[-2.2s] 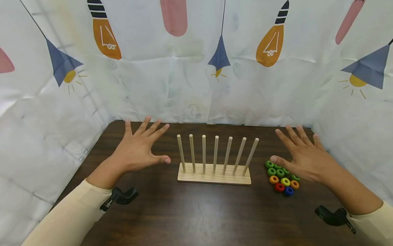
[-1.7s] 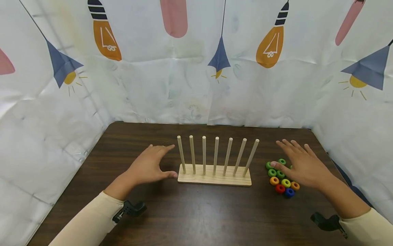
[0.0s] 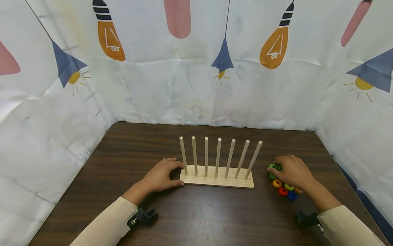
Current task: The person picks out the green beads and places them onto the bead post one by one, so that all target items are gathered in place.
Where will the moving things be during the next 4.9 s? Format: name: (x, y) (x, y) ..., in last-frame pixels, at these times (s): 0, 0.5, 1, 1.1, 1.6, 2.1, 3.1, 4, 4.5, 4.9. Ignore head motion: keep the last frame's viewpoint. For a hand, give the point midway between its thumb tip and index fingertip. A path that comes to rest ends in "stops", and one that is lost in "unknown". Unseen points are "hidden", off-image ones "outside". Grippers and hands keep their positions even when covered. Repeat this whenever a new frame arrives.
green ring bead: (272, 167) (271, 167) (271, 162) (270, 161) (270, 156) (271, 150) (271, 141) (264, 139) (257, 139) (251, 139)
right hand: (266, 169) (265, 170) (264, 163) (263, 163) (265, 158) (265, 153) (265, 143) (257, 140) (250, 141) (244, 142)

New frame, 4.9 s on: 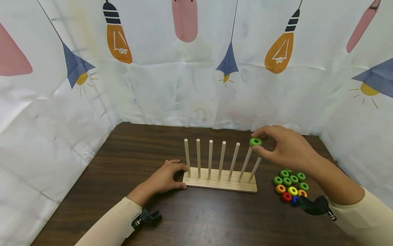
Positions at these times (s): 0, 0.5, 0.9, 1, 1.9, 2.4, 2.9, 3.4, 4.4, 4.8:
green ring bead: (255, 142) (249, 142) (244, 142) (243, 142) (232, 141) (226, 140) (219, 140) (213, 139) (201, 138) (196, 137)
right hand: (248, 145) (242, 145) (237, 145) (236, 145) (225, 144) (219, 144) (211, 143) (205, 142) (193, 141) (187, 140)

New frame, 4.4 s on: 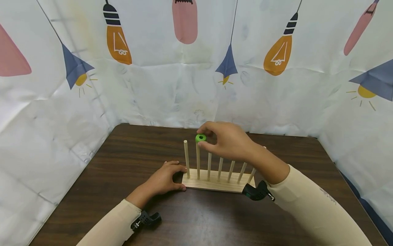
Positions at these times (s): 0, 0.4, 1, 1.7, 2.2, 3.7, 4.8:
green ring bead: (201, 139) (196, 138) (190, 137) (184, 139) (189, 176) stops
right hand: (192, 142) (187, 141) (181, 140) (176, 142) (182, 143) (258, 147) (271, 178)

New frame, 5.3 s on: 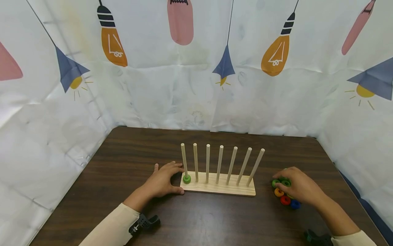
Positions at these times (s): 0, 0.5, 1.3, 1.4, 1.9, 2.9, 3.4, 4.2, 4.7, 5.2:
green ring bead: (276, 183) (274, 183) (273, 178) (273, 175) (276, 167) (280, 157) (278, 152) (273, 148) (267, 148) (261, 147)
right hand: (270, 186) (269, 186) (267, 181) (268, 178) (270, 170) (275, 160) (273, 156) (268, 152) (262, 151) (256, 151)

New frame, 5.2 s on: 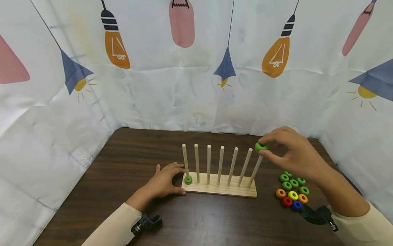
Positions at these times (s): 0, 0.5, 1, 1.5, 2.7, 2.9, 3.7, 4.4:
green ring bead: (261, 147) (254, 147) (248, 147) (242, 146) (229, 145) (226, 145) (217, 145) (209, 145)
right hand: (256, 151) (249, 151) (243, 150) (237, 150) (223, 149) (220, 149) (211, 149) (202, 148)

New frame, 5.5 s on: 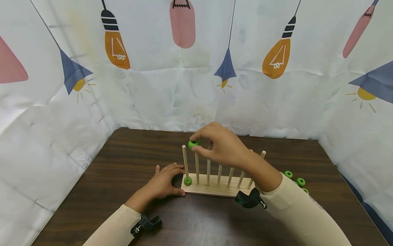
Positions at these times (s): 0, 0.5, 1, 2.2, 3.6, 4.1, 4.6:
green ring bead: (193, 144) (186, 144) (185, 143) (187, 178) stops
right hand: (186, 147) (178, 147) (177, 146) (223, 133) (276, 171) (280, 189) (280, 192)

